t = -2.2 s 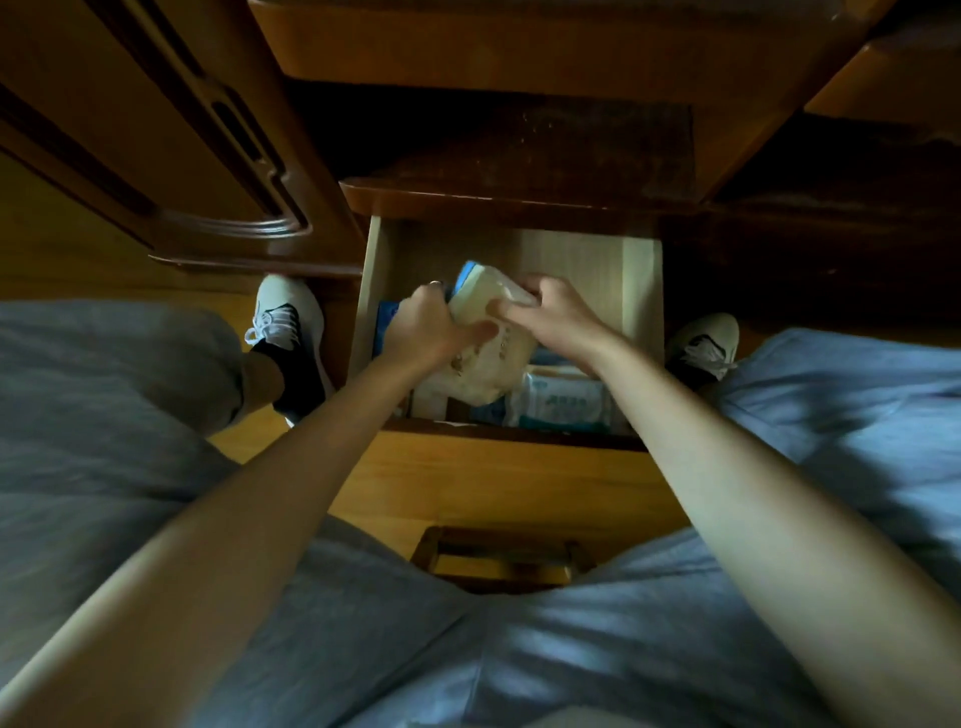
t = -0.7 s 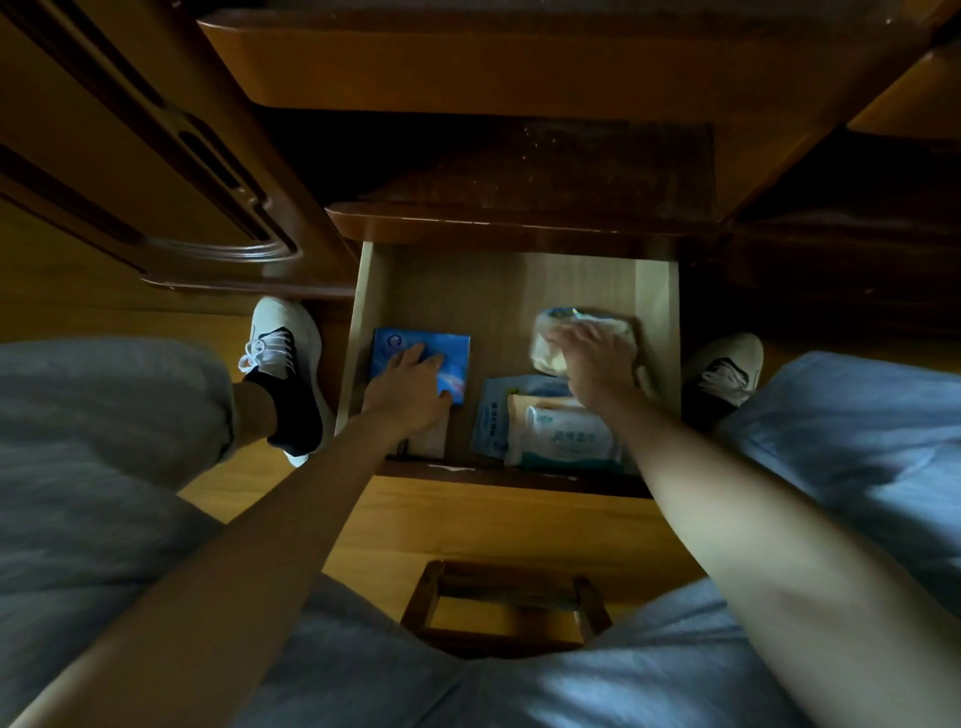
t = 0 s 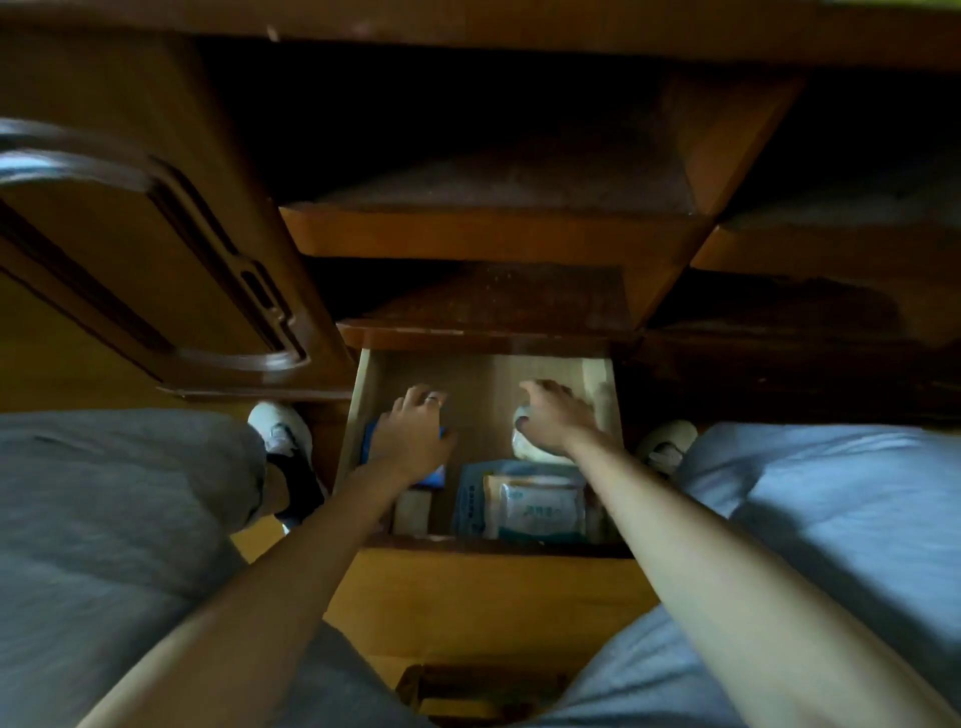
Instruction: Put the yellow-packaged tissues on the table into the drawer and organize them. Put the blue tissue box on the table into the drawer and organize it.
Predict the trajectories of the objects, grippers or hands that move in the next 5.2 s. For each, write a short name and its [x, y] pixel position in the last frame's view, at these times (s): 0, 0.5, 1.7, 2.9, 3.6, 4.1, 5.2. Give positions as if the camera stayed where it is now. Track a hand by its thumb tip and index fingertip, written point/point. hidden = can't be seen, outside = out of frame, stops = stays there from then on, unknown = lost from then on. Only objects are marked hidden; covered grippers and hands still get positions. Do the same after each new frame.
blue tissue box: hidden outside outside outside [466, 329] [458, 346] [480, 368]
small white and red tissue packet: hidden outside outside hidden hidden [409, 499] hidden
left hand: [452, 432]/[443, 392] outside outside outside [415, 360]/[407, 351] [402, 514]/[439, 462] [427, 496]/[447, 480]
right hand: [523, 418]/[520, 383] outside outside outside [465, 342]/[505, 317] [445, 356]/[493, 329] [472, 377]/[514, 351]

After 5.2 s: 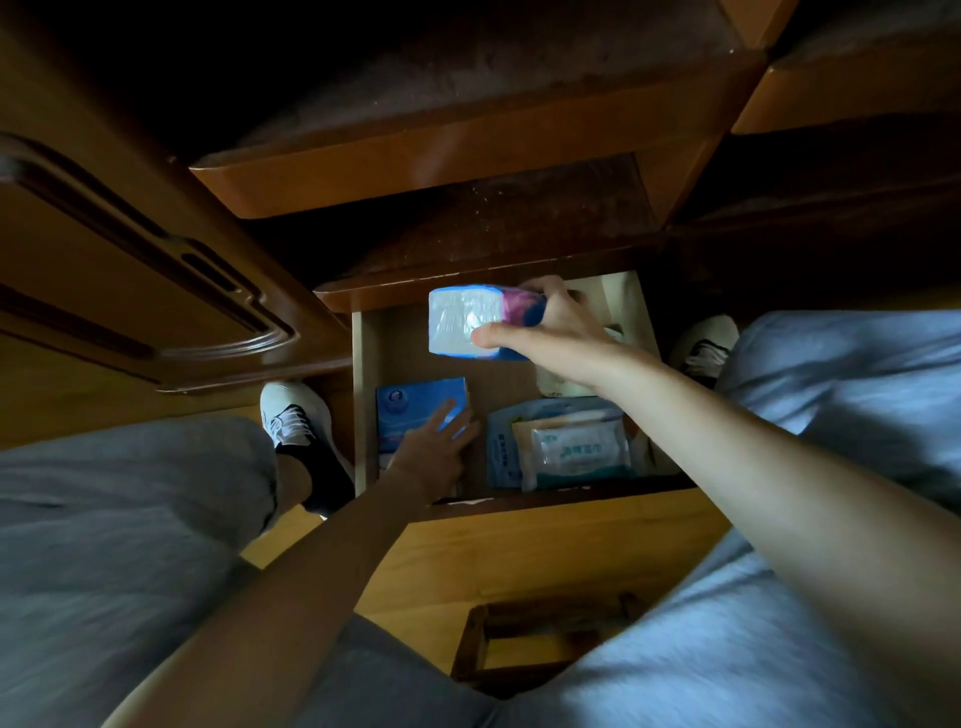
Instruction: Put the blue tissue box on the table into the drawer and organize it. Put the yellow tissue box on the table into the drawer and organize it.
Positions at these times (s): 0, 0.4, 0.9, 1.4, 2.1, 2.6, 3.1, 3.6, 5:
blue tissue box: [483, 321] [495, 325] [476, 356] [466, 334] [447, 341] [408, 353] stops
left hand: [456, 459]/[473, 437] [457, 468]/[476, 455] [461, 351]/[451, 344] [461, 347]/[457, 357] [399, 419]/[354, 378] [405, 440]/[353, 374] [418, 416]/[372, 356] outside unknown
right hand: [477, 333]/[521, 289] [487, 324]/[522, 304] [524, 286]/[504, 338] [492, 334]/[515, 338] [469, 329]/[504, 324] [446, 383]/[466, 355] [460, 368]/[481, 363] outside unknown

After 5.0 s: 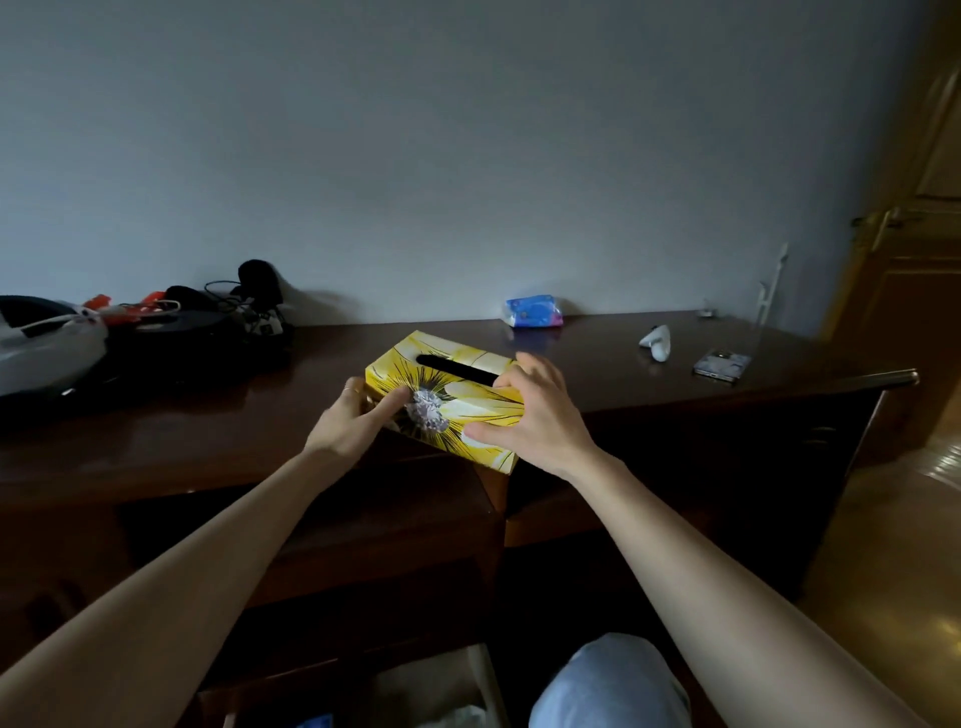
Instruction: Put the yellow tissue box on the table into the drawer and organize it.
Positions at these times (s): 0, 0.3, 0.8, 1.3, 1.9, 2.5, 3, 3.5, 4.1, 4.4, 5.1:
pale yellow soft tissue pack: [458, 719] [458, 719] [458, 719] outside outside [479, 705] [493, 707] [476, 713] outside outside outside
yellow floral tissue box: [447, 398] [424, 413] [413, 567] outside outside outside outside outside stops
left hand: [404, 383]/[383, 400] [376, 393]/[340, 393] [351, 566]/[351, 561] outside outside [349, 723]/outside outside outside outside outside outside
right hand: [467, 430]/[494, 391] [447, 471]/[476, 434] [441, 647]/[463, 598] outside outside [466, 677]/[462, 674] [473, 684]/[463, 685] [457, 686]/[445, 669] outside/[373, 722] outside outside

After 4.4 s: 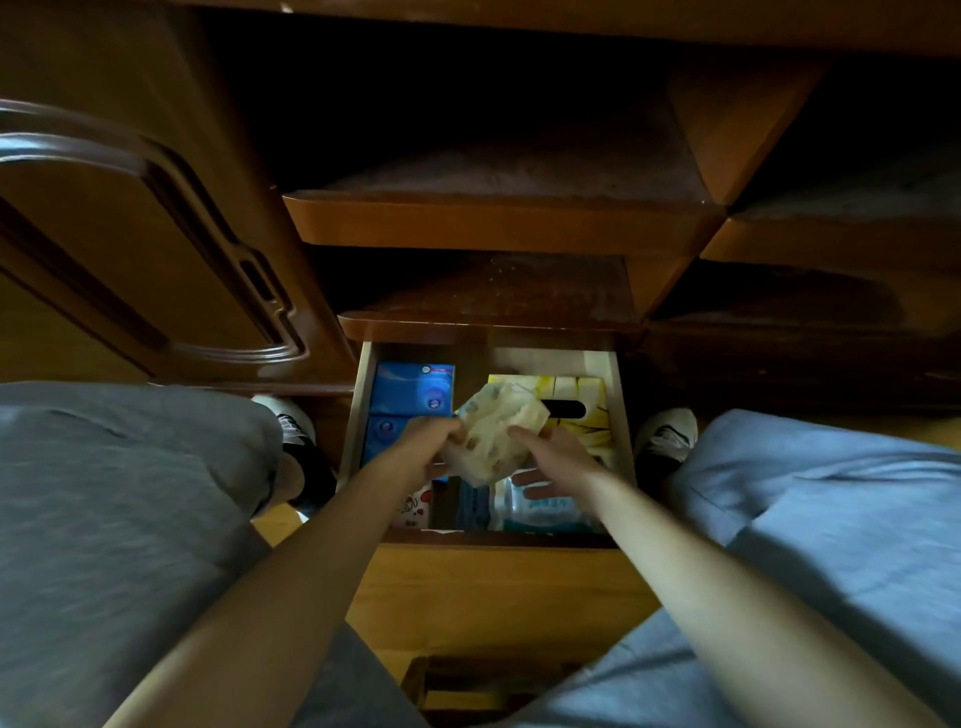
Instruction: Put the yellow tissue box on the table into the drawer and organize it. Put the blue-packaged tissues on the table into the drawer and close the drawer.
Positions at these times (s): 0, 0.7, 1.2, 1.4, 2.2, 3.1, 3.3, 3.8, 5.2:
pale yellow soft tissue pack: [494, 432] [491, 404] [462, 396] [461, 386] stops
blue and pink soft tissue pack: outside outside outside outside outside outside outside outside [543, 383]
left hand: [464, 438]/[462, 429] [435, 413]/[436, 405] [415, 458]/[408, 421] [421, 460]/[410, 419] [421, 228]/[446, 216] outside outside outside [479, 388]/[477, 383]
right hand: [507, 429]/[513, 441] [499, 409]/[508, 409] [464, 405]/[475, 390] [449, 407]/[477, 379] [562, 290]/[535, 287] outside outside outside [547, 367]/[565, 379]

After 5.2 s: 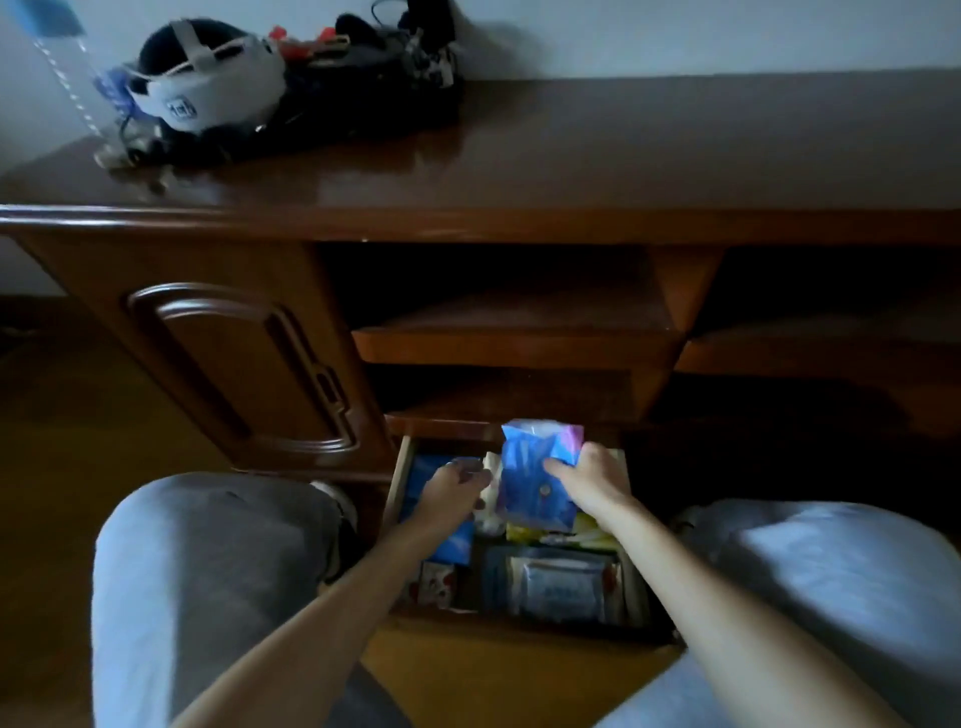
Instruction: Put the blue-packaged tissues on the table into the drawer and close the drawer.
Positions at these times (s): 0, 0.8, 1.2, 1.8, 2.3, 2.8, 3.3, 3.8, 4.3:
blue and pink soft tissue pack: [539, 474] [497, 482] [489, 486] [489, 504] [491, 491] stops
left hand: [487, 478]/[487, 474] [477, 502]/[475, 489] [475, 509]/[472, 494] [473, 487]/[478, 488] [477, 485]/[469, 460] [485, 461]/[490, 453] [492, 505]/[492, 456] [486, 497]/[479, 461] [433, 630]/[436, 602]
right hand: [544, 461]/[560, 472] [500, 469]/[519, 454] [480, 471]/[502, 456] [488, 477]/[502, 460] [480, 479]/[502, 448] [488, 531]/[498, 477] [486, 534]/[497, 479] [493, 517]/[514, 475] [542, 640]/[547, 615]

